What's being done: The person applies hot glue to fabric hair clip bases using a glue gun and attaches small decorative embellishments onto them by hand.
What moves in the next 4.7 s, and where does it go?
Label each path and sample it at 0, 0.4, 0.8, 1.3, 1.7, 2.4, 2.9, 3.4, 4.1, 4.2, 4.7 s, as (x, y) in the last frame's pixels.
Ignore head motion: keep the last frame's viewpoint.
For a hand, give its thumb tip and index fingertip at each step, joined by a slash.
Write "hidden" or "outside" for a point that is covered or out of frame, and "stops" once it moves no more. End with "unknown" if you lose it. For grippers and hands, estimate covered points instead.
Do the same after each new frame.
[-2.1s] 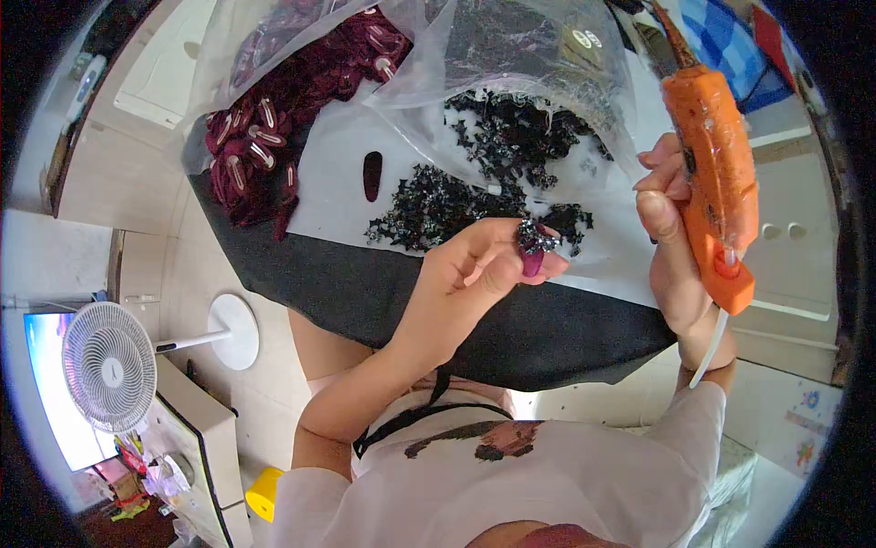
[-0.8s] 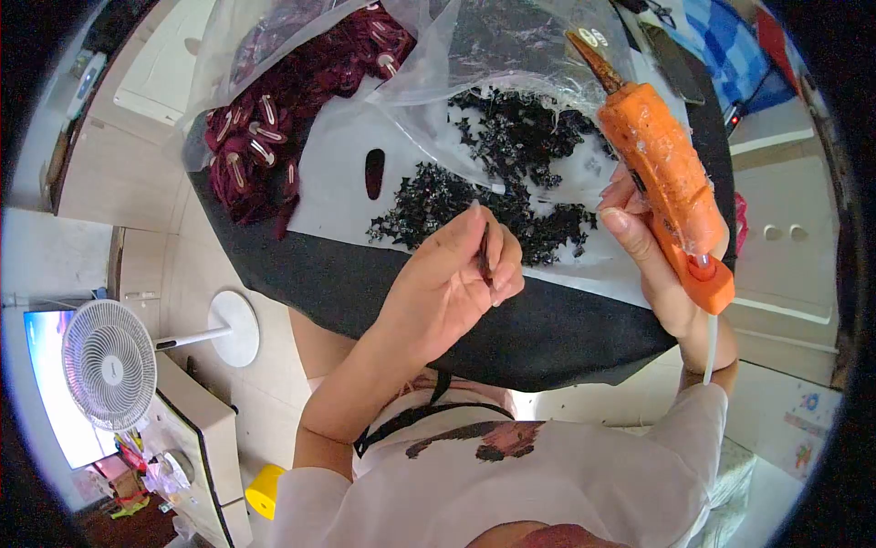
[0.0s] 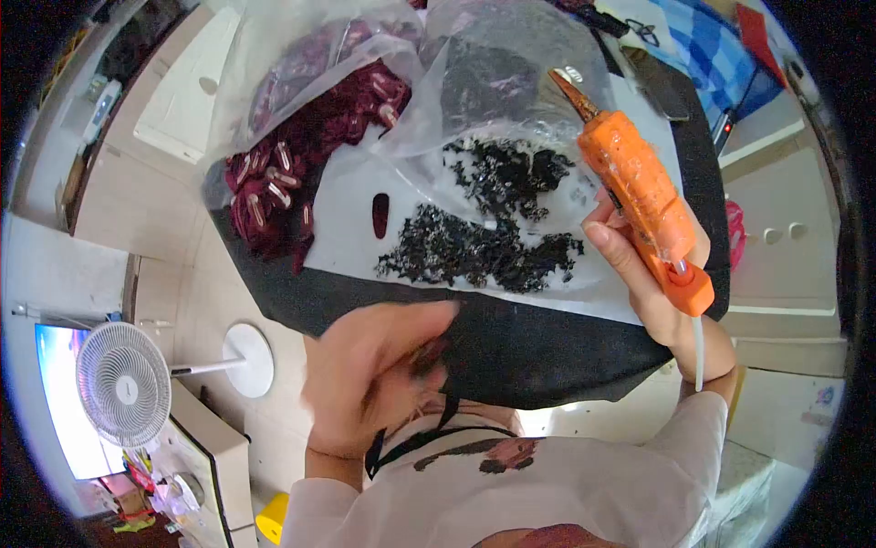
orange hot glue gun: (641, 196) (675, 155) (668, 157) (653, 160) (572, 212) (555, 220) (563, 211) (586, 198) (550, 228) (547, 232) (575, 244)
black sparkly embellishment: hidden hidden hidden hidden (505, 271) (528, 269) (528, 267) (513, 268) (514, 263) (513, 265) (442, 236)
left hand: (419, 332)/(432, 298) outside (509, 217)/(508, 199) (535, 228)/(532, 212) (495, 256)/(500, 246) (508, 263)/(524, 248) (495, 262)/(516, 250) (486, 262)/(507, 250) (492, 270)/(500, 252) (490, 271)/(497, 255) (414, 242)/(422, 232)
right hand: (591, 239)/(607, 198) (627, 193)/(643, 184) (619, 199)/(632, 187) (606, 204)/(624, 196) (552, 253)/(565, 229) (541, 260)/(552, 234) (549, 257)/(552, 227) (556, 249)/(563, 217) (538, 268)/(546, 241) (538, 269)/(543, 242) (578, 292)/(554, 256)

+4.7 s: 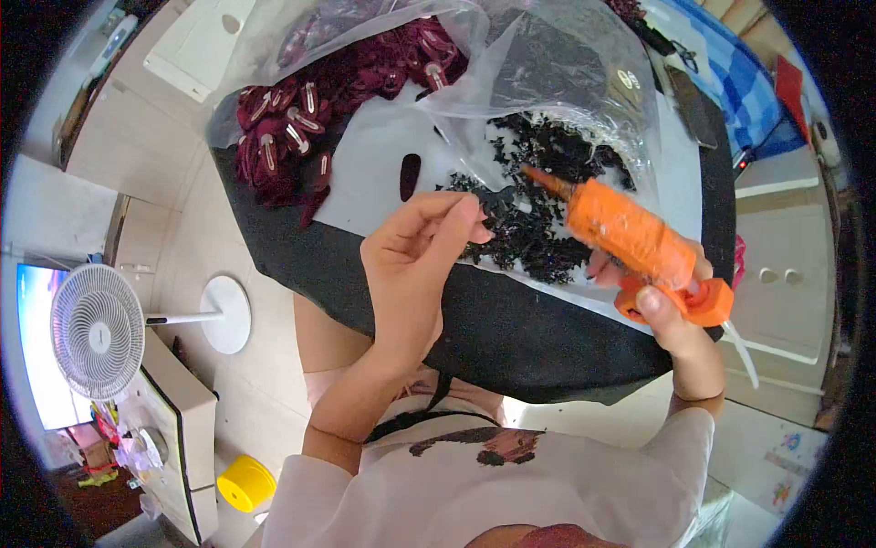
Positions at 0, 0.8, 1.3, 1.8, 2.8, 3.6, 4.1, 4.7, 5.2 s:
orange hot glue gun: (637, 244) (593, 265) (598, 258) (601, 257) (601, 261) (635, 212) (610, 262) (654, 211) (658, 205)
maroon fabric hair clip base: (409, 175) (409, 175) (409, 175) (409, 175) (409, 175) (409, 175) (409, 175) (409, 171) (478, 223)
black sparkly embellishment: (494, 208) (485, 213) (488, 217) (491, 217) (480, 214) (545, 268) (576, 318) (615, 260) (615, 256)
left hand: (463, 210)/(471, 200) (459, 213)/(463, 203) (462, 218)/(466, 207) (467, 221)/(471, 210) (448, 215)/(454, 206) (520, 256)/(533, 253) (565, 313)/(580, 317) (414, 161)/(392, 153) (479, 222)/(481, 201)
right hand: (636, 291)/(609, 251) (592, 317)/(601, 285) (602, 302)/(603, 286) (607, 300)/(605, 287) (602, 307)/(613, 292) (617, 263)/(604, 232) (593, 318)/(596, 274) (625, 267)/(630, 243) (630, 262)/(633, 233)

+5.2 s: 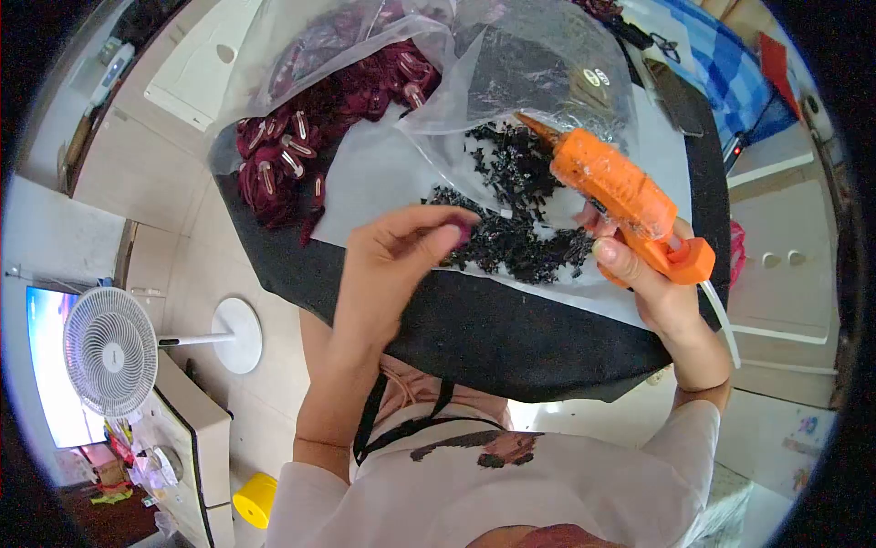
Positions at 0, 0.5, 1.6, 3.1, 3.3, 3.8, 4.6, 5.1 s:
orange hot glue gun: (621, 196) (600, 189) (601, 188) (614, 198) (610, 196) (614, 191) (563, 262) (665, 179)
maroon fabric hair clip base: (458, 232) (539, 233) (547, 245) (524, 269) (533, 291) (528, 264) (540, 286) (544, 264)
black sparkly embellishment: (583, 249) (552, 232) (548, 227) (526, 261) (533, 283) (524, 252) (539, 249) (548, 247)
left hand: (453, 229)/(456, 210) (542, 247)/(546, 217) (537, 234)/(552, 221) (520, 239)/(526, 269) (525, 243)/(530, 269) (472, 210)/(531, 257) (567, 313)/(555, 246) (541, 260)/(549, 250)
right hand: (597, 254)/(601, 226) (581, 245)/(585, 227) (585, 238)/(586, 221) (597, 244)/(596, 230) (592, 242)/(593, 229) (593, 236)/(594, 227) (568, 283)/(585, 247) (627, 212)/(624, 180)

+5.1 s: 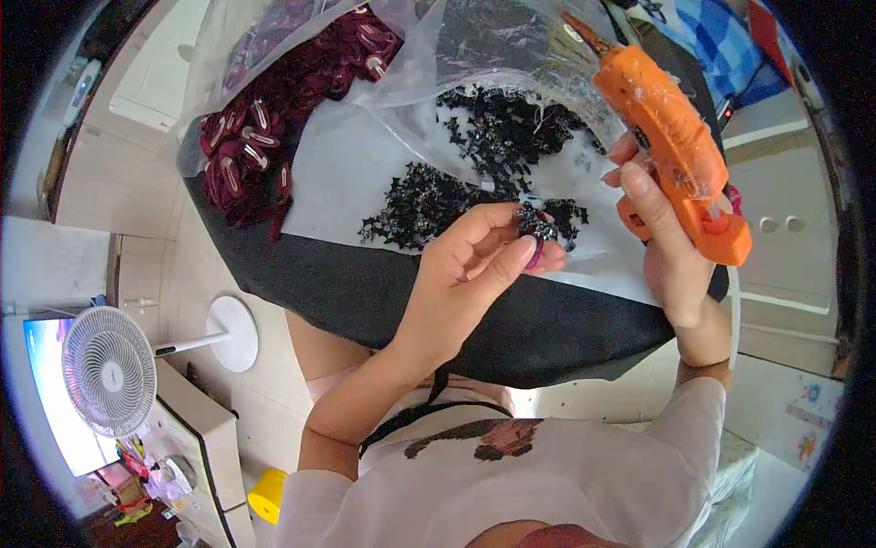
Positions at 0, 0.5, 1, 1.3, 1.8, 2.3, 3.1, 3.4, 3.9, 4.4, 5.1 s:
orange hot glue gun: (668, 141) (615, 167) (563, 198) (567, 196) (609, 180) (758, 148) (739, 123) (705, 113) (695, 110) stops
maroon fabric hair clip base: (532, 241) (529, 236) (539, 254) (540, 250) (520, 239) (471, 228) hidden hidden hidden hidden hidden
black sparkly embellishment: (535, 223) (525, 224) (540, 247) (541, 247) (523, 228) (472, 227) hidden hidden hidden hidden hidden
left hand: (528, 238)/(537, 225) (519, 234)/(533, 223) (530, 249)/(536, 240) (533, 253)/(538, 241) (523, 248)/(526, 231) (482, 247)/(461, 205) unknown
right hand: (626, 180)/(620, 143) (589, 214)/(586, 171) (549, 248)/(554, 206) (551, 248)/(555, 210) (589, 222)/(593, 183) (731, 173)/(714, 122) (723, 135)/(701, 99) (686, 133)/(672, 98) (672, 134)/(663, 100) (678, 130)/(667, 92) (677, 133)/(658, 100)

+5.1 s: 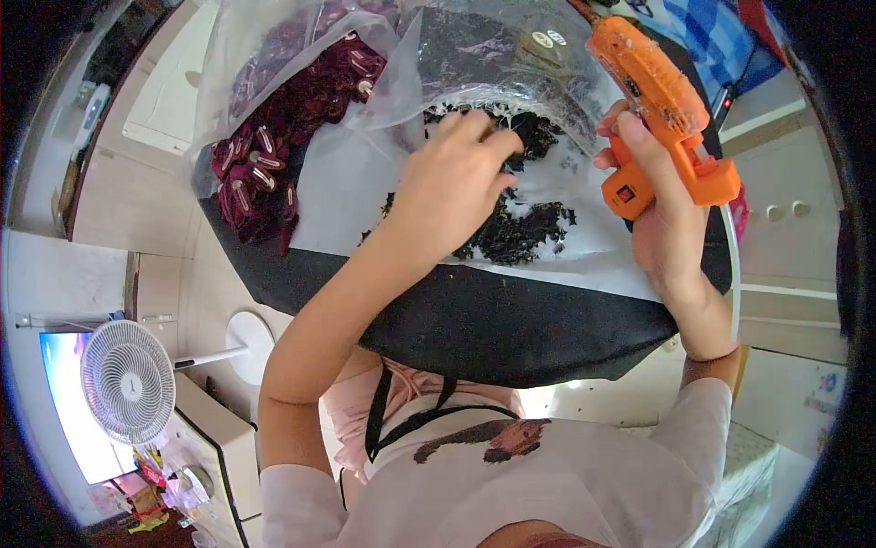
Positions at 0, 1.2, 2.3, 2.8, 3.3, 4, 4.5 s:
orange hot glue gun: (657, 99) (592, 137) (581, 144) (559, 159) (577, 156) (579, 179) (538, 224)
black sparkly embellishment: hidden (478, 165) (478, 167) (503, 194) (524, 199) (434, 183) (411, 199)
left hand: (505, 172)/(513, 149) (469, 171)/(464, 153) (468, 161)/(466, 155) (499, 200)/(497, 185) (504, 238)/(498, 213) (414, 197)/(416, 186) (392, 205)/(391, 197)
right hand: (637, 124)/(621, 95) (567, 180)/(561, 146) (559, 187)/(554, 149) (544, 205)/(545, 175) (553, 204)/(555, 173) (568, 235)/(560, 206) (539, 275)/(542, 237)

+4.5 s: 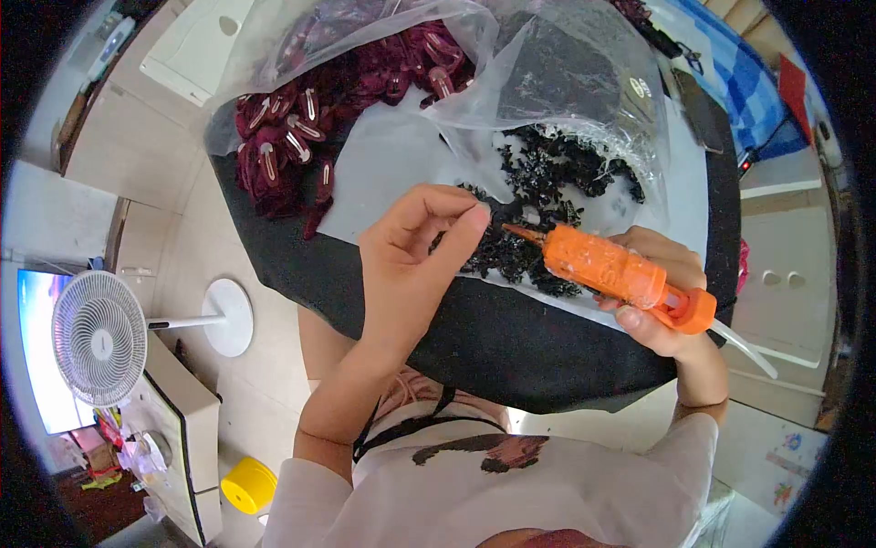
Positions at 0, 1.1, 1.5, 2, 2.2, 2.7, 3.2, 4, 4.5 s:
orange hot glue gun: (616, 271) (613, 268) (618, 260) (622, 257) (624, 254) (616, 267) (661, 226) (637, 267) (665, 242)
black sparkly embellishment: (501, 218) (505, 219) (508, 220) (505, 219) (503, 216) (505, 217) (509, 222) (600, 336) (615, 296)
left hand: (479, 219)/(479, 210) (483, 223)/(482, 218) (487, 226)/(486, 220) (482, 225)/(481, 217) (477, 222)/(479, 215) (474, 220)/(474, 215) (485, 224)/(487, 214) (596, 331)/(594, 341) (405, 237)/(409, 226)
right hand: (610, 320)/(615, 283) (609, 313)/(622, 291) (612, 307)/(624, 286) (619, 303)/(624, 283) (623, 303)/(623, 281) (611, 310)/(623, 291) (678, 261)/(643, 261) (614, 331)/(619, 276) (628, 301)/(634, 270)

